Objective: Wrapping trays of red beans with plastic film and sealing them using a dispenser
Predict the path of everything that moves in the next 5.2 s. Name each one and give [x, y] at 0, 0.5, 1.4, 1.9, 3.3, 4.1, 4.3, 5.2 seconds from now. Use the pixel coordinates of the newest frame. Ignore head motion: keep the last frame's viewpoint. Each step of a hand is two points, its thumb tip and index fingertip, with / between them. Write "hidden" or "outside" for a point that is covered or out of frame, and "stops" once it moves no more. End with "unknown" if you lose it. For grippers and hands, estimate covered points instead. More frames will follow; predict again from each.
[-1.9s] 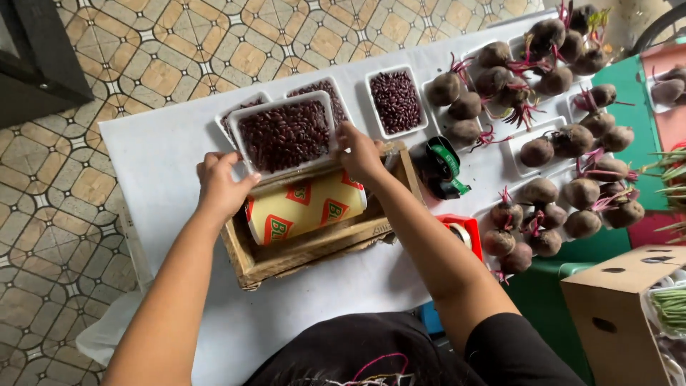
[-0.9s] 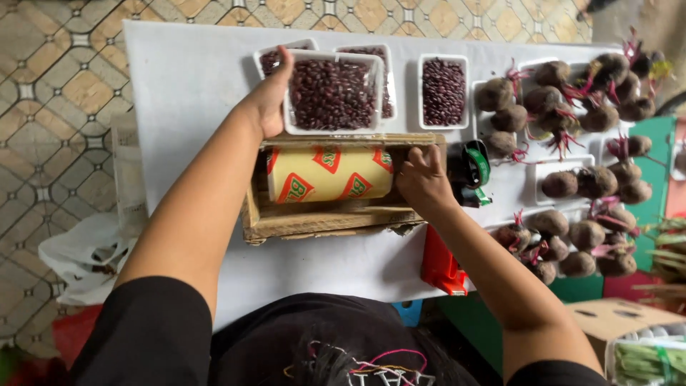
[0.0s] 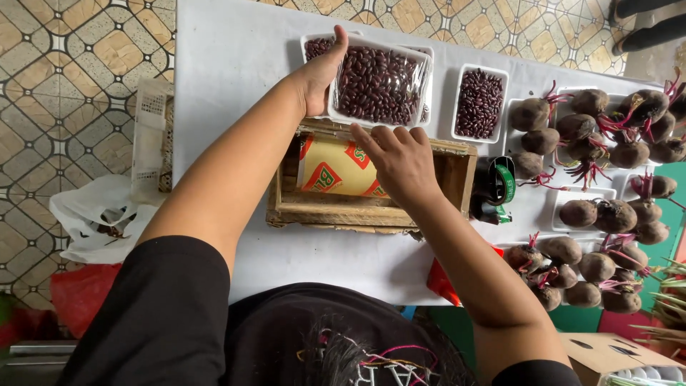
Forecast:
white tray of red beans with plastic film: [379, 85] [379, 85] [391, 54] [418, 128] [352, 270] [354, 292] [351, 290] [372, 292]
left hand: [339, 24]/[375, 59] [340, 23]/[361, 48] outside/[387, 36] [403, 40]/[425, 99] [296, 252]/[345, 235] [296, 280]/[345, 262] [294, 272]/[346, 257] [317, 263]/[368, 257]
right hand: [383, 143]/[356, 127] [378, 138]/[358, 120] [477, 198]/[444, 183] [515, 104]/[424, 99] [428, 252]/[422, 256] [434, 255]/[429, 266] [435, 253]/[425, 260] [430, 260]/[402, 238]

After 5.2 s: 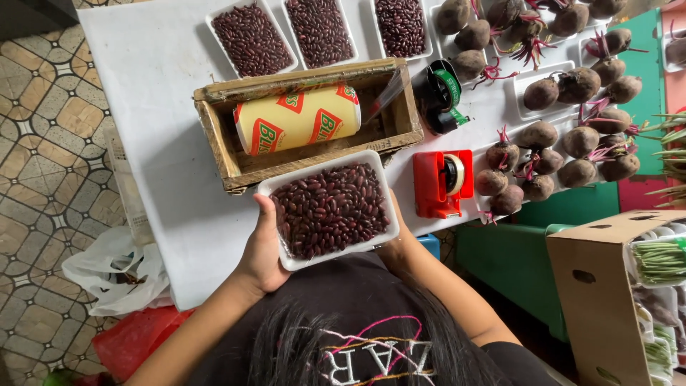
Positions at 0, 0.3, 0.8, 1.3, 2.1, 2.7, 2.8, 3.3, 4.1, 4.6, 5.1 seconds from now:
white tray of red beans with plastic film: [330, 210] [315, 184] [316, 174] [314, 209] [320, 216] [326, 225] [327, 224] [328, 226] stops
left hand: [254, 188]/[315, 180] [232, 173]/[294, 156] [230, 173]/[293, 158] [253, 153]/[311, 165] [268, 169]/[284, 163] [275, 189]/[288, 179] [276, 193]/[289, 184] [278, 194]/[292, 184] [289, 197]/[304, 177] [297, 192]/[299, 186] [325, 183]/[321, 176]
right hand: [376, 164]/[349, 157] [392, 152]/[350, 136] [384, 183]/[379, 146] [409, 158]/[360, 148] [349, 159]/[338, 144] [334, 161]/[336, 163] [335, 150]/[336, 157] [342, 167]/[344, 169] [341, 152]/[341, 165] [338, 155]/[338, 166] [338, 150]/[338, 160]

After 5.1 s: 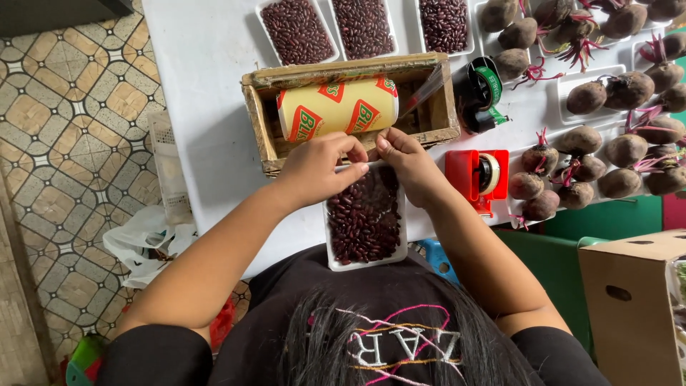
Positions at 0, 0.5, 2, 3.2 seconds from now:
left hand: [364, 169]/[360, 162] [343, 173]/[328, 175] [347, 141]/[340, 151] [352, 150]/[351, 160]

